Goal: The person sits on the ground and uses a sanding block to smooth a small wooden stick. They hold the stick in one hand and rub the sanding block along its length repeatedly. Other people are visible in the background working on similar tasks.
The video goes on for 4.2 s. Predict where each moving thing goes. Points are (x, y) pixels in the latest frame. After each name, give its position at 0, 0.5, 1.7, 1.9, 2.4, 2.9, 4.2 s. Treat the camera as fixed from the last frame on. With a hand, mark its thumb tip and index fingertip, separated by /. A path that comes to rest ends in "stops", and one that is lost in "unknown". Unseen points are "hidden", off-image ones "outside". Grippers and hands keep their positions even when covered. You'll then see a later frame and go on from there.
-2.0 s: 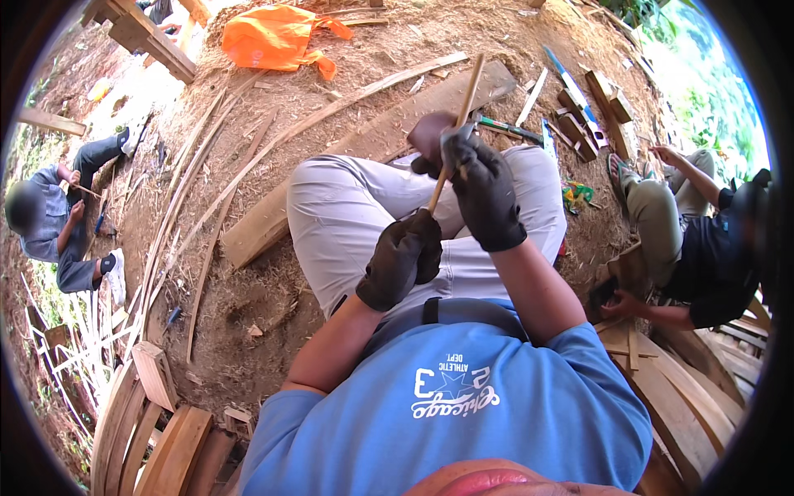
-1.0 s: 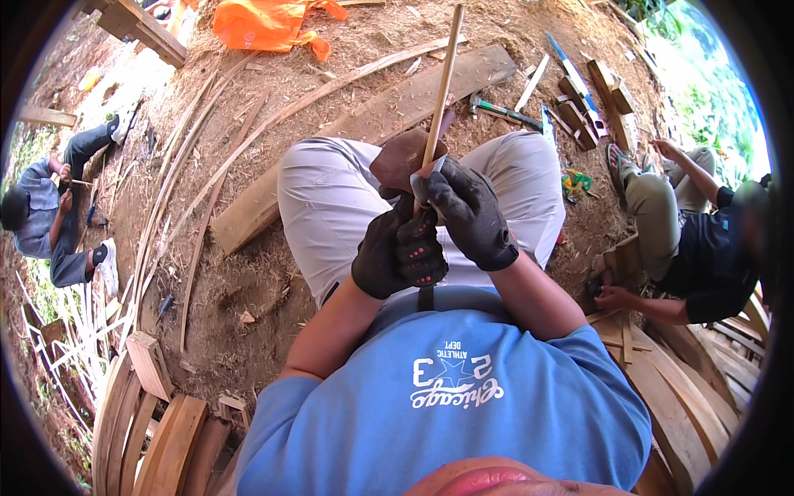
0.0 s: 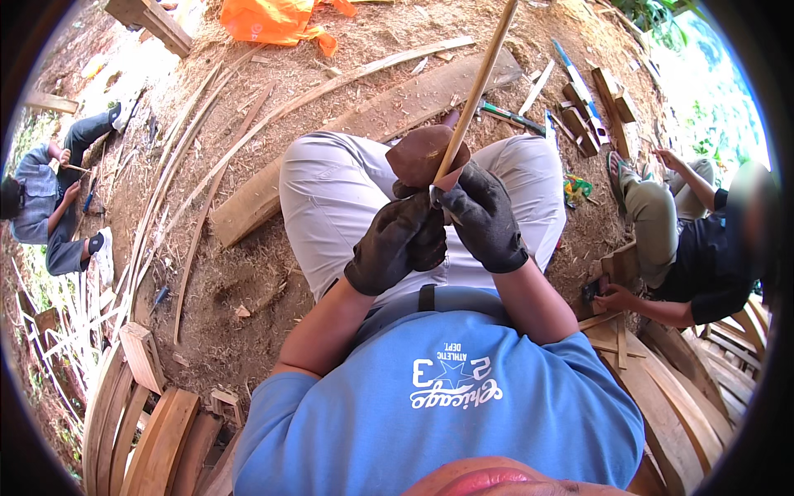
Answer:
thin wooden stick: (474, 99) (490, 118) (492, 124) (480, 119) (473, 124) (490, 118) (436, 35)
folded brown sandpaper: (427, 155) (437, 155) (441, 158) (434, 164) (433, 169) (442, 160) outside
left hand: (414, 197)/(436, 221) (437, 201)/(437, 217) (439, 200)/(439, 215) (427, 196)/(439, 238) (422, 202)/(426, 254) (440, 205)/(439, 186) (406, 55)/(420, 75)
right hand: (439, 194)/(431, 193) (454, 196)/(438, 191) (462, 189)/(438, 181) (451, 191)/(436, 190) (442, 201)/(444, 200) (458, 184)/(445, 185) outside

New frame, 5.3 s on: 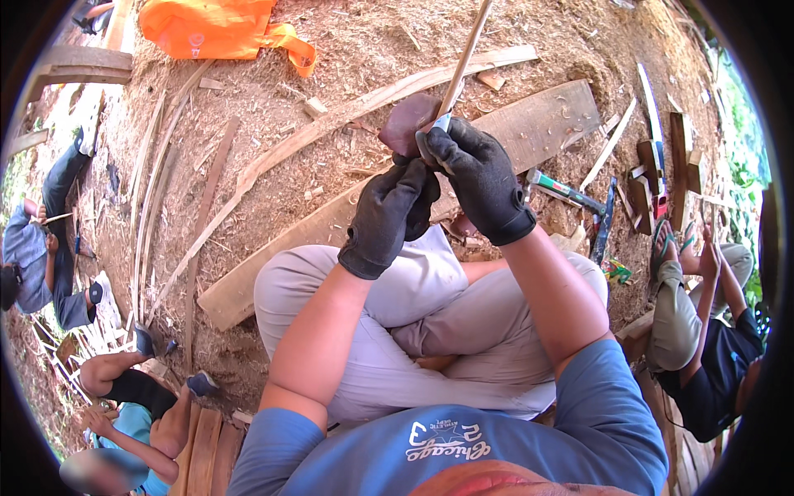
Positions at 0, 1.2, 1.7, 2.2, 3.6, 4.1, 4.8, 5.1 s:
thin wooden stick: (449, 97) (443, 169) (443, 150) (456, 165) (452, 165) (440, 141) (451, 167) (460, 173)
folded brown sandpaper: (414, 125) (450, 96) (430, 129) (463, 87) (457, 89) (420, 124) (449, 96) (475, 77)
left hand: (415, 163)/(427, 189) (446, 172)/(458, 191) (439, 173)/(450, 182) (455, 180)/(461, 196) (448, 177)/(456, 195) (430, 166)/(445, 172) (438, 177)/(441, 206) (450, 179)/(444, 218)
right hand: (431, 136)/(422, 148) (476, 97)/(450, 108) (450, 136)/(435, 145) (482, 89)/(455, 98) (475, 96)/(447, 106) (441, 134)/(426, 138) (475, 97)/(446, 103) (502, 84)/(469, 88)

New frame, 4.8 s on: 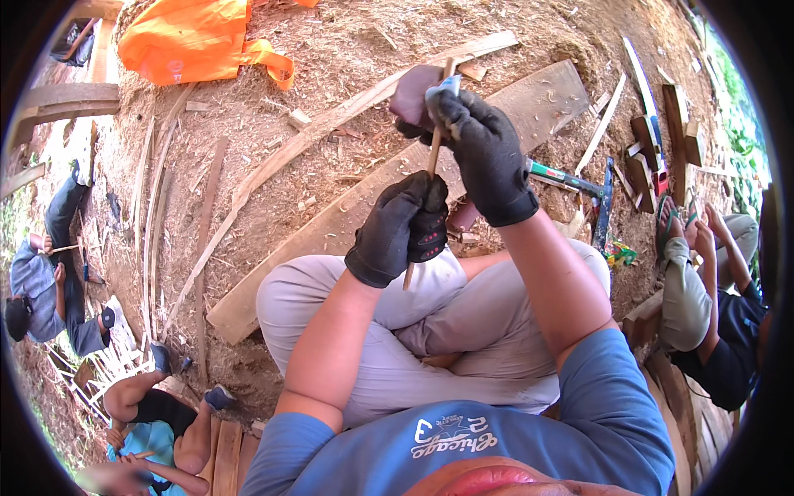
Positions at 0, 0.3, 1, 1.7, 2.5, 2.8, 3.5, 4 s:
thin wooden stick: (432, 167) (441, 172) (410, 165) (444, 160) (420, 152) (437, 149) (438, 146) (421, 130)
folded brown sandpaper: (423, 94) (447, 72) (391, 133) (488, 50) (423, 88) (434, 86) (448, 85) (401, 129)
left hand: (419, 178)/(426, 207) (432, 180)/(430, 219) (394, 165)/(423, 178) (437, 185)/(437, 196) (423, 167)/(421, 163) (429, 173)/(439, 173) (432, 172)/(444, 177) (413, 166)/(433, 168)
right hand: (448, 93)/(421, 102) (474, 76)/(442, 84) (413, 138)/(401, 148) (515, 53)/(482, 56) (456, 101)/(428, 94) (458, 91)/(433, 91) (435, 122)/(428, 109) (420, 126)/(398, 133)

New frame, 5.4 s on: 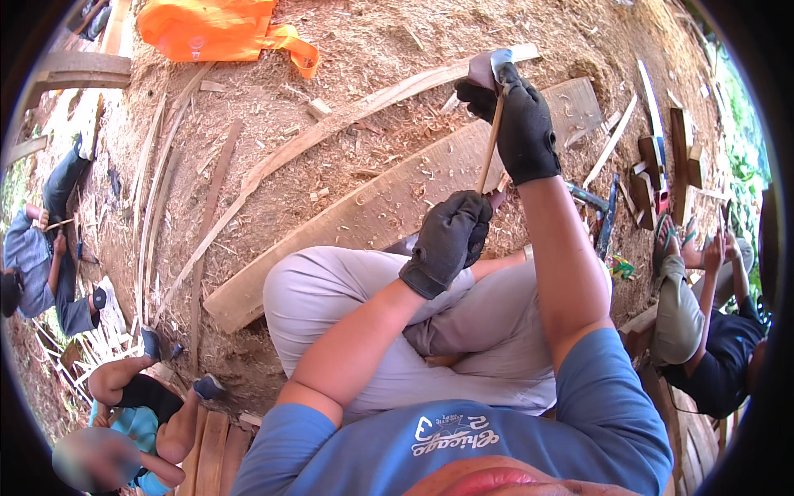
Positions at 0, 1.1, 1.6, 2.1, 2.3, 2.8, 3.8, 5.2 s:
thin wooden stick: (486, 167) (463, 169) (471, 172) (450, 161) (465, 170) (442, 160) (450, 161) (460, 153)
folded brown sandpaper: (490, 68) (451, 101) (467, 80) (437, 108) (457, 89) (428, 105) (439, 98) (451, 95)
left hand: (477, 196)/(482, 218) (453, 180)/(466, 194) (464, 191)/(472, 214) (446, 171)/(461, 182) (461, 182)/(469, 203) (438, 172)/(455, 182) (446, 172)/(462, 186) (458, 179)/(468, 193)
right hand: (503, 63)/(473, 72) (467, 99)/(443, 115) (484, 77)/(450, 93) (452, 105)/(429, 118) (474, 82)/(442, 97) (444, 102)/(420, 122) (454, 98)/(428, 113) (467, 92)/(440, 107)

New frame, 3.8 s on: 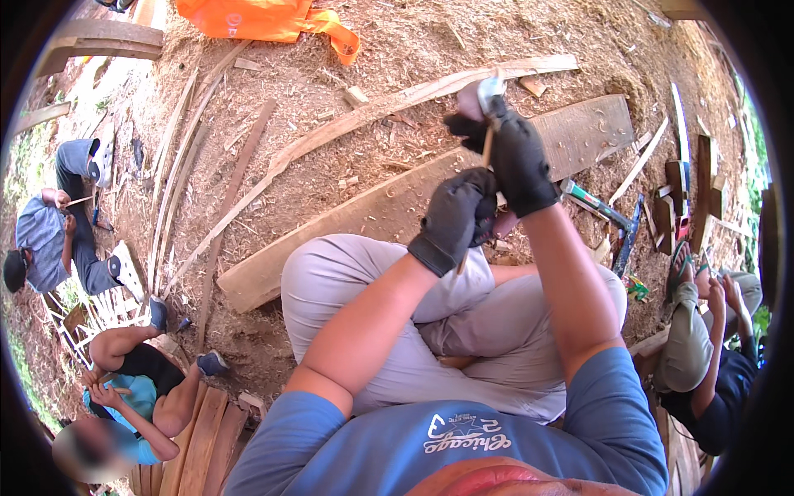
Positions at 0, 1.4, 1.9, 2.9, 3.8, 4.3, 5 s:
thin wooden stick: (485, 161) (495, 154) (477, 99) (487, 189) (465, 186) (465, 187) (483, 174)
folded brown sandpaper: (479, 97) (491, 95) (453, 129) (503, 91) (467, 113) (496, 95) (494, 89)
left hand: (480, 172)/(495, 187) (491, 179)/(499, 195) (466, 160)/(479, 167) (489, 185)/(499, 191) (471, 166)/(476, 185) (469, 168)/(480, 181) (480, 168)/(490, 188)
right hand: (493, 99)/(466, 111) (508, 94)/(479, 106) (471, 129)/(453, 140) (515, 88)/(487, 98) (486, 120)/(470, 127) (508, 104)/(483, 104) (504, 100)/(477, 109)

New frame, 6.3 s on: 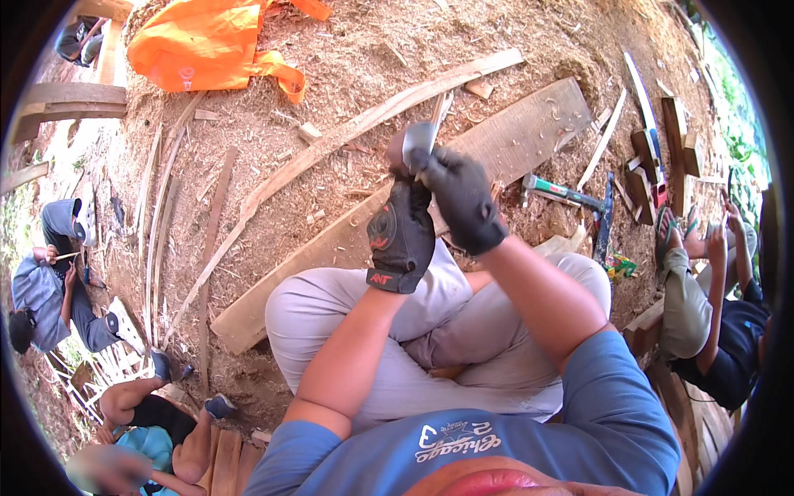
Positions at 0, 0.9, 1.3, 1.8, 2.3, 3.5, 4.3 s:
thin wooden stick: (419, 174) (423, 172) (423, 177) (440, 172) (439, 205) (435, 230) outside
folded brown sandpaper: (412, 148) (406, 146) (414, 143) (451, 94) (420, 147) (588, 184) outside
left hand: (420, 194)/(422, 188) (422, 188)/(419, 190) (424, 193)/(427, 195) (434, 192)/(434, 195) (438, 210)/(461, 209) (442, 261)/(460, 226) outside/(491, 494)
right hand: (423, 140)/(416, 146) (421, 136)/(409, 154) (436, 116)/(421, 136) (456, 97)/(436, 117) (451, 132)/(422, 151) (621, 187)/(580, 164) outside

